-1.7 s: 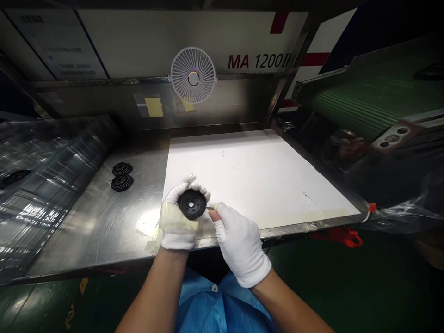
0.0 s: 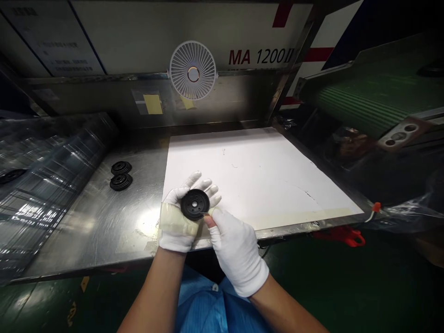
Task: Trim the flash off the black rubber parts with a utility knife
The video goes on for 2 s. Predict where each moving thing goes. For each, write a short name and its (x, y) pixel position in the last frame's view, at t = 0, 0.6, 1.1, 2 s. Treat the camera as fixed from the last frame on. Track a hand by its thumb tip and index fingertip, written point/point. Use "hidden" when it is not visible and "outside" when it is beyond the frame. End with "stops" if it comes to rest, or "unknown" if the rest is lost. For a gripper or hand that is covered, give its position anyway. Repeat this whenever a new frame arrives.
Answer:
utility knife: (207, 214) (207, 214) (205, 218) (217, 212)
left hand: (191, 187)/(197, 175) (192, 187)/(197, 176) (192, 185)/(192, 178) (187, 182)/(188, 178)
right hand: (210, 217)/(212, 226) (210, 217)/(212, 226) (208, 219)/(210, 229) (219, 214)/(218, 228)

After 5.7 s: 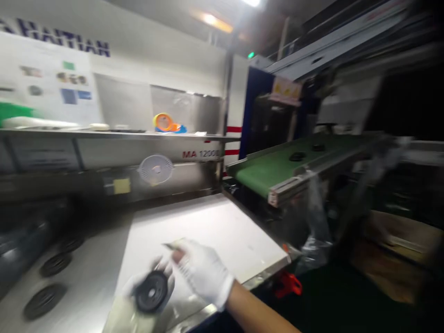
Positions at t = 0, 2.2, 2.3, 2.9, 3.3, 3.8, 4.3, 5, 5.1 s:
utility knife: (173, 248) (165, 287) (165, 285) (161, 286) (165, 287) (161, 294) (164, 291) (162, 294) (160, 296)
right hand: (174, 259)/(174, 263) (166, 294)/(167, 300) (166, 294)/(166, 302) (164, 289)/(166, 300) (167, 290)/(168, 300) (164, 297)/(166, 311) (167, 295)/(168, 308) (165, 297)/(165, 311) (164, 299)/(164, 313)

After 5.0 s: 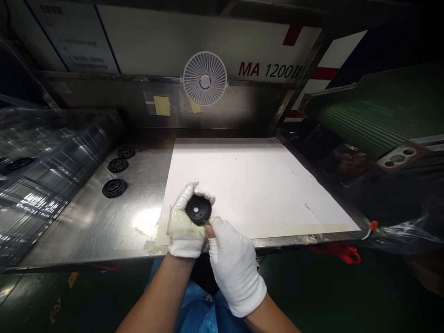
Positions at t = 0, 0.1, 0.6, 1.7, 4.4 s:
utility knife: (209, 223) (207, 224) (209, 221) (209, 221) (283, 240)
round black rubber part: (198, 210) (198, 210) (198, 210) (197, 210) (200, 229)
left hand: (195, 187)/(194, 183) (194, 189)/(195, 182) (195, 187)/(195, 183) (196, 188)/(197, 185) (193, 210)/(207, 203)
right hand: (212, 227)/(211, 237) (211, 229)/(210, 238) (212, 227)/(211, 236) (212, 225)/(212, 233) (244, 234)/(234, 233)

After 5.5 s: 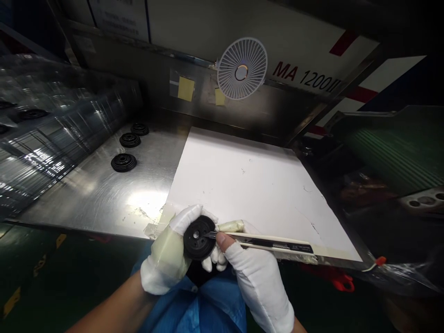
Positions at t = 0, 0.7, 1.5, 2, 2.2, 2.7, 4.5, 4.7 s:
utility knife: (262, 241) (262, 242) (270, 244) (272, 249) (270, 246) (273, 245) outside (297, 180)
round black rubber part: (199, 237) (199, 238) (209, 234) (209, 236) (210, 238) (211, 247) hidden (112, 153)
round black rubber part: hidden hidden hidden hidden hidden hidden (425, 138) (285, 201)
left hand: (200, 207)/(225, 232) (201, 207)/(224, 233) (220, 228)/(216, 223) (221, 232)/(219, 227) (228, 245)/(224, 233) (233, 262)/(232, 249) unknown
right hand: (220, 232)/(224, 263) (219, 232)/(221, 261) (240, 233)/(245, 247) (242, 236)/(245, 244) (247, 237)/(249, 250) (244, 243)/(248, 259) outside/(439, 139) (293, 185)/(288, 191)

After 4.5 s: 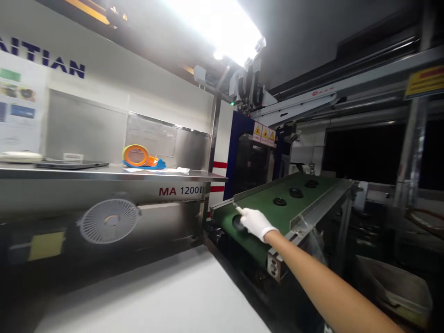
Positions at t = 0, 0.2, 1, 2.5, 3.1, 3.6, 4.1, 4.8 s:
utility knife: (240, 211) outside outside outside outside hidden hidden outside
round black rubber part: (239, 223) outside hidden hidden hidden hidden hidden outside
right hand: (244, 219)/(243, 221) outside unknown

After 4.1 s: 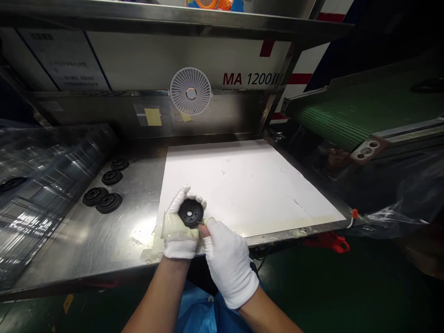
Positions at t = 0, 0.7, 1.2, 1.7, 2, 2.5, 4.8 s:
utility knife: (202, 223) (205, 223) (208, 222) (208, 221) (205, 225) (208, 223) outside
right hand: (205, 226)/(206, 234) (209, 226)/(209, 235) (212, 225)/(212, 231) (212, 226)/(212, 234) (210, 227)/(209, 236) (212, 226)/(212, 235) outside

